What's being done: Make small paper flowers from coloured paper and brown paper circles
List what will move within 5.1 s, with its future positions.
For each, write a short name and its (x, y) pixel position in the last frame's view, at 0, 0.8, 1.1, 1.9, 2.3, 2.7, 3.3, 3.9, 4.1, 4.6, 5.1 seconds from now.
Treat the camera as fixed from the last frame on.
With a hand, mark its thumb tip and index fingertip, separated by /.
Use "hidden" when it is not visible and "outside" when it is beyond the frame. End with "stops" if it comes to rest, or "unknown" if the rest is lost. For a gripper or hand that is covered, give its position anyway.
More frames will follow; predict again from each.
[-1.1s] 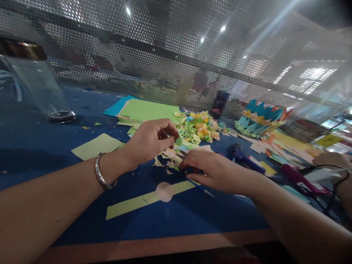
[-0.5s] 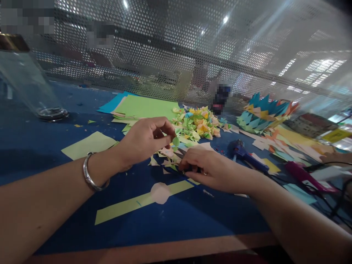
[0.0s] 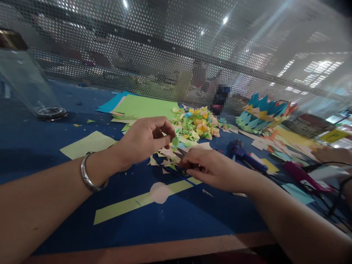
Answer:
small green paper flower: (175, 141) (179, 146) (183, 147) (186, 146) (186, 146) (185, 148) (186, 148) (186, 148) (187, 148) (186, 149) (185, 146)
left hand: (172, 140)/(172, 139) (176, 144)/(175, 144) (181, 146)/(178, 148) (180, 147)/(179, 150) (180, 148)/(178, 150) (179, 150)/(179, 152) (179, 151)/(180, 153) (181, 151)/(180, 152) (181, 151)/(180, 153) (179, 152)/(180, 154) (178, 150)/(178, 151)
right hand: (190, 170)/(181, 170) (194, 152)/(196, 152) (196, 146)/(198, 147) (192, 150)/(194, 149) (192, 151)/(195, 146) (191, 153)/(191, 150) (193, 150)/(193, 148) (193, 151)/(193, 149) (193, 151)/(193, 150) (192, 151)/(192, 150) (192, 150)/(192, 142)

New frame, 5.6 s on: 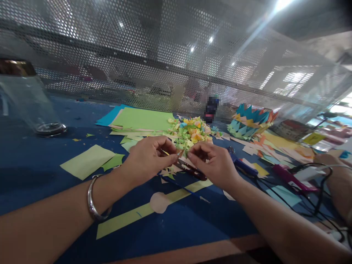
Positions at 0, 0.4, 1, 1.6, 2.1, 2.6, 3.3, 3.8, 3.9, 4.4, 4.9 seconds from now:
pink paper sheet with circular cutouts: hidden (195, 160) (198, 163) (199, 138) (170, 137) (142, 115) (145, 118) (147, 123) (147, 123) (148, 122) (149, 126)
brown circle: hidden (120, 179) (120, 179) (120, 179) (120, 179) (120, 179) (172, 139) (170, 142) (170, 142) (166, 142) (168, 146)
left hand: (178, 155)/(175, 154) (156, 128)/(157, 129) (141, 131)/(146, 132) (173, 157)/(176, 158) (175, 134)/(171, 136) (151, 123)/(151, 118) (161, 124)/(163, 129) (172, 141)/(178, 144) (173, 142)/(178, 144) (172, 143)/(169, 153) (175, 147)/(174, 155)
right hand: (189, 154)/(191, 158) (207, 127)/(208, 130) (196, 157)/(198, 157) (208, 129)/(210, 130) (182, 151)/(187, 153) (129, 185)/(134, 171) (171, 146)/(179, 137) (172, 150)/(175, 136) (172, 151)/(175, 137) (175, 146)/(177, 139) (176, 148)/(178, 148)

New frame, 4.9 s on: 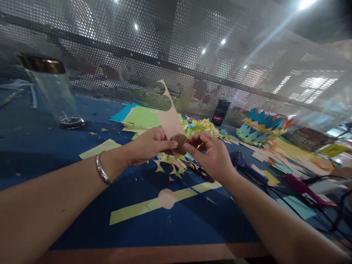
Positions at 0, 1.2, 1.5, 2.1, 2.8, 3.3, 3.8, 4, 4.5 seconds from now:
pink paper sheet with circular cutouts: (171, 122) (162, 113) (165, 117) (169, 116) (173, 123) (178, 117) (175, 120) stops
brown circle: (179, 144) (168, 130) (171, 133) (175, 135) (181, 139) (184, 139) (182, 137) (183, 138) (184, 140)
dark red scissors: (201, 172) (199, 169) (203, 172) (200, 175) (196, 155) (197, 150) (193, 136) stops
left hand: (186, 145)/(184, 152) (173, 129)/(169, 131) (177, 133)/(176, 131) (180, 134)/(180, 134) (185, 140)/(186, 136) (189, 138)/(190, 134) (187, 137)/(188, 132) (188, 138)/(190, 135) (187, 141)/(190, 137)
right hand: (186, 146)/(188, 147) (198, 168)/(205, 171) (199, 155)/(203, 158) (198, 170)/(203, 172) (192, 149)/(196, 150) (190, 142)/(194, 144) (192, 133)/(199, 146) (192, 134)/(198, 148) (193, 135)/(201, 149)

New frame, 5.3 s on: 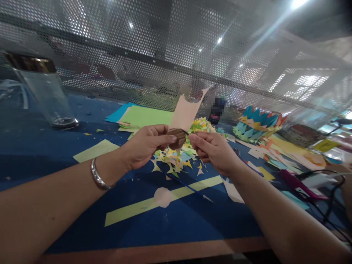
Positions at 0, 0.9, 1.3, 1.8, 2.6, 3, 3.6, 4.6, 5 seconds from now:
pink paper sheet with circular cutouts: (185, 114) (190, 118) (191, 118) (192, 120) (195, 125) (189, 121) (193, 127) (188, 119) (196, 121)
left hand: (181, 138)/(181, 136) (179, 138)/(173, 125) (179, 138)/(173, 124) (180, 139)/(173, 123) (179, 143)/(176, 124) (176, 138)/(171, 122) (183, 145)/(178, 129) (180, 132)/(175, 129) (182, 137)/(179, 133)
right hand: (188, 135)/(200, 149) (190, 135)/(201, 150) (190, 134)/(201, 149) (191, 134)/(201, 150) (189, 137)/(202, 152) (190, 136)/(200, 150) (182, 144)/(187, 142) (191, 134)/(194, 150) (191, 135)/(195, 151)

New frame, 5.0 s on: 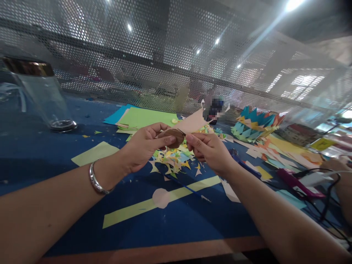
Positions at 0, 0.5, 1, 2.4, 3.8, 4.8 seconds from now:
pink paper sheet with circular cutouts: (192, 122) (192, 124) (194, 127) (193, 178) stops
brown circle: (174, 138) (174, 138) (173, 140) (173, 147) (174, 139) (174, 140)
dark red scissors: (185, 134) (185, 135) (184, 136) (185, 141) (186, 137) (186, 136)
left hand: (179, 138)/(176, 135) (180, 139)/(178, 135) (180, 140)/(178, 136) (180, 150)/(182, 149) (181, 138)/(181, 140) (182, 141)/(178, 139)

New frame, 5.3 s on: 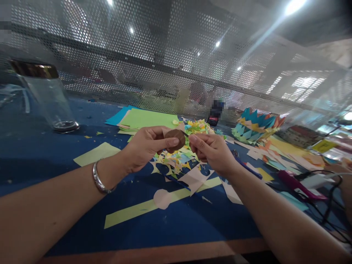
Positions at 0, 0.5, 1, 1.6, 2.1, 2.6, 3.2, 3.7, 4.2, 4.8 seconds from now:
brown circle: (175, 139) (175, 141) (175, 144) (176, 148) (181, 144) (177, 142) stops
dark red scissors: (188, 136) (188, 137) (188, 139) (187, 139) (196, 134) (188, 139) stops
left hand: (181, 141)/(179, 142) (183, 144)/(181, 144) (182, 147)/(182, 149) (186, 153)/(177, 151) (186, 141)/(185, 141) (183, 141)/(183, 143) (183, 141)/(182, 143) stops
right hand: (191, 136)/(197, 153) (190, 137)/(198, 154) (189, 139)/(198, 155) (181, 149)/(188, 152) (185, 142)/(190, 145) (190, 137)/(193, 151) (190, 138)/(193, 154) (190, 138)/(194, 154) stops

